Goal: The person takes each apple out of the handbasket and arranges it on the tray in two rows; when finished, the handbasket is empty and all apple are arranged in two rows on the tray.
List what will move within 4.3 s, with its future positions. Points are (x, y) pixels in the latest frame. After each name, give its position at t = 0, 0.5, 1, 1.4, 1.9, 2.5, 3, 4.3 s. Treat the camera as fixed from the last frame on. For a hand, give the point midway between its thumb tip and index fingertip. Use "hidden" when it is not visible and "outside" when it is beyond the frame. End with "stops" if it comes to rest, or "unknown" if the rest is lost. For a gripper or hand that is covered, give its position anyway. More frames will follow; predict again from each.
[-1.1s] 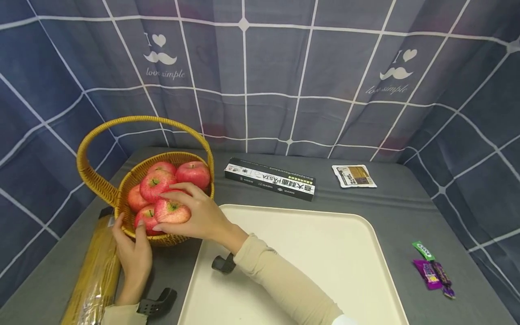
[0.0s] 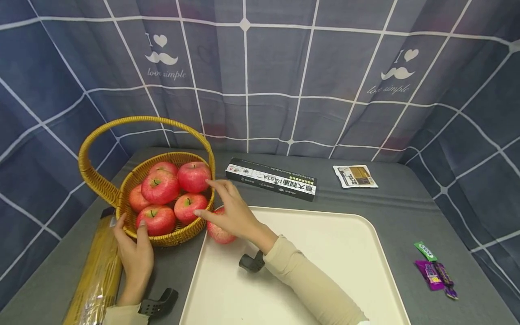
red apple: (160, 187) (160, 187) (155, 187) (149, 189) (241, 199) (273, 226) stops
right hand: (197, 199) (164, 168) (137, 183) (138, 189) (228, 201) (262, 230) (228, 194) (178, 175)

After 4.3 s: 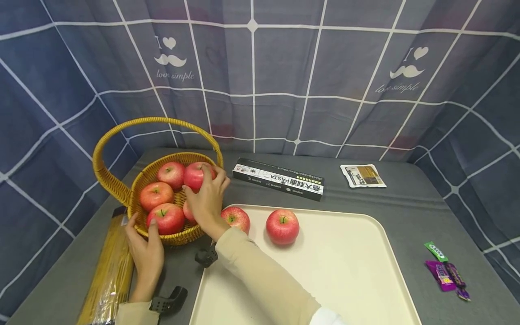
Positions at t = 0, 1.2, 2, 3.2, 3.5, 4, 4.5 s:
red apple: (199, 177) (326, 230) stops
red apple: (193, 210) (193, 210) (193, 210) (263, 194) (355, 210) (376, 234) (375, 234)
right hand: (187, 175) (326, 238) (253, 204) (251, 194) (345, 209) (366, 231) (267, 193)

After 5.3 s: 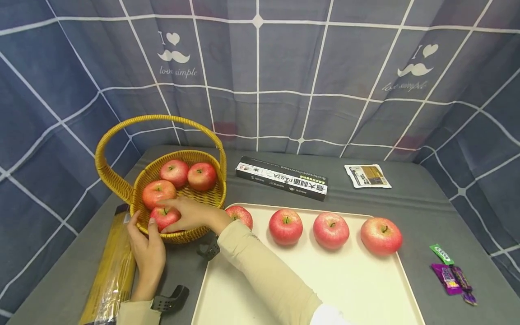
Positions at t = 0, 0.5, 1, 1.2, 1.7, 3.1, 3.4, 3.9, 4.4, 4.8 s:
red apple: (166, 218) (181, 198) (220, 284) (224, 297) stops
red apple: (202, 176) (202, 176) (202, 176) (202, 176) (202, 176) (188, 198) (188, 199) (238, 224) (286, 299) (282, 309)
right hand: (154, 218) (169, 198) (212, 292) (217, 306) (201, 225) (179, 193) (176, 196) (228, 226) (277, 306) (278, 280)

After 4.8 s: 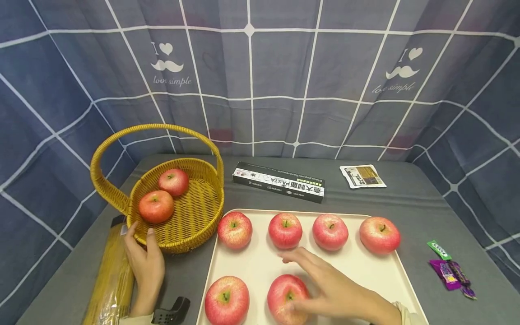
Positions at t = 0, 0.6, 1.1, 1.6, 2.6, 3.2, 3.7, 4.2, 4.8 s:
orange-red apple: (156, 207) (156, 207) (156, 207) (153, 213) (301, 222) (351, 299) stops
right hand: (281, 282) (190, 185) (159, 184) (147, 209) (289, 226) (343, 305) (346, 269) (225, 189) (165, 156)

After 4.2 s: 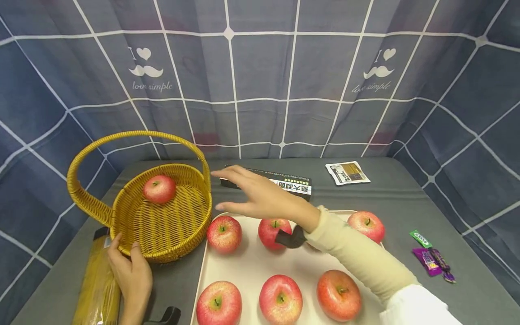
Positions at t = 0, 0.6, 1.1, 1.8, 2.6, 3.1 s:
red apple: (159, 190) (159, 190) (150, 193) (160, 232) (371, 259) (399, 297)
right hand: (212, 191) (150, 162) (145, 191) (144, 237) (369, 262) (399, 298)

